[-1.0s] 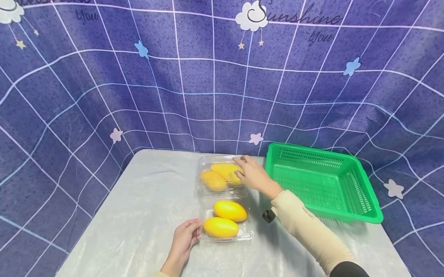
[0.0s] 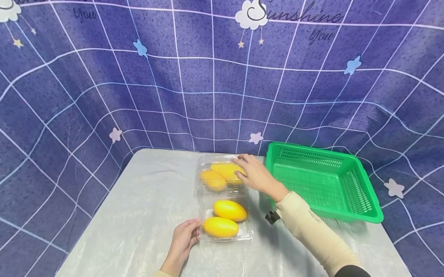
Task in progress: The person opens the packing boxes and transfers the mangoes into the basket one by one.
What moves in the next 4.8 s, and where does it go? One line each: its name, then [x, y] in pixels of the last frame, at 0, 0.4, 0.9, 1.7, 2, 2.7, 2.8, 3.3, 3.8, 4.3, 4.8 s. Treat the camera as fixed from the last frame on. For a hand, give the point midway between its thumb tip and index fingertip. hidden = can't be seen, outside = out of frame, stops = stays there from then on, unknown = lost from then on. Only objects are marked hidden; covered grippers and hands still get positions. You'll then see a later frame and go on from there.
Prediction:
right hand: [228, 166] [228, 169] [226, 176] [219, 194] [216, 203] [211, 224] [212, 226] [211, 228] [209, 227] [211, 230] [210, 226]

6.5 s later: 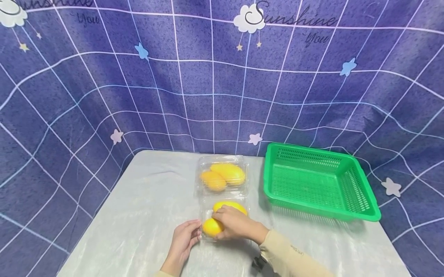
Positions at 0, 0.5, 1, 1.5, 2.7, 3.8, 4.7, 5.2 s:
yellow mango: [218, 227] [217, 223] [219, 216] [224, 205] [242, 178] [262, 161] [281, 159] [286, 167]
right hand: [209, 229] [208, 223] [210, 217] [216, 205] [235, 177] [254, 159] [272, 155] [277, 163]

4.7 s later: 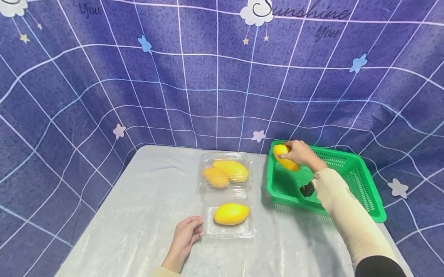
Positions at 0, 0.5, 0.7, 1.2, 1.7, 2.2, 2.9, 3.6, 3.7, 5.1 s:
yellow mango: [286, 158] [290, 165] [292, 167] [289, 169] [286, 170] [282, 172] stops
right hand: [276, 153] [281, 162] [281, 164] [280, 166] [277, 166] [278, 165] [279, 163] [276, 161] [276, 160] [262, 161]

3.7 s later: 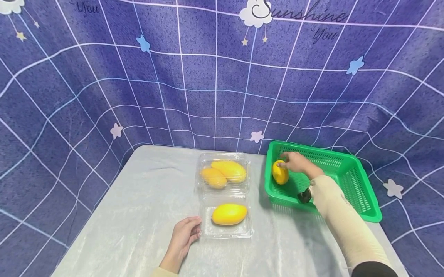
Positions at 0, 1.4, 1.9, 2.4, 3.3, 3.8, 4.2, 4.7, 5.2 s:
right hand: [274, 161] [261, 161] [258, 164] [251, 167] [240, 180] [234, 189] [229, 196] [225, 206] [222, 214]

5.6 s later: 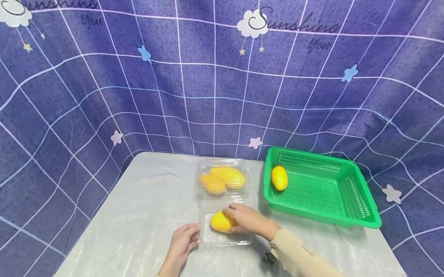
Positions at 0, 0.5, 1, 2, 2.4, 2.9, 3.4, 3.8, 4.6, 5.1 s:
yellow mango: [226, 221] [226, 220] [225, 221] [226, 221] [226, 219] [227, 216] [230, 209] [233, 201] [242, 187] [250, 178]
right hand: [221, 223] [221, 222] [220, 223] [220, 223] [221, 221] [223, 218] [225, 209] [228, 201] [238, 187] [245, 179]

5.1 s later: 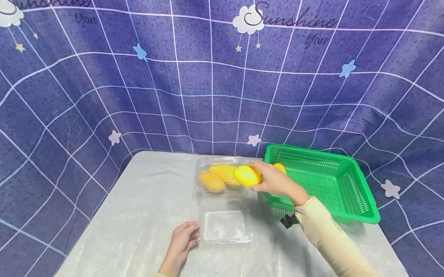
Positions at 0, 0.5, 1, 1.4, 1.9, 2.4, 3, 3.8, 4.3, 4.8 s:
yellow mango: [248, 176] [259, 168] [268, 165] [274, 163] [283, 164] [292, 166] [298, 169] [297, 174] stops
right hand: [244, 177] [254, 169] [263, 165] [270, 163] [278, 162] [286, 163] [291, 166] [291, 173] [288, 173] [289, 168]

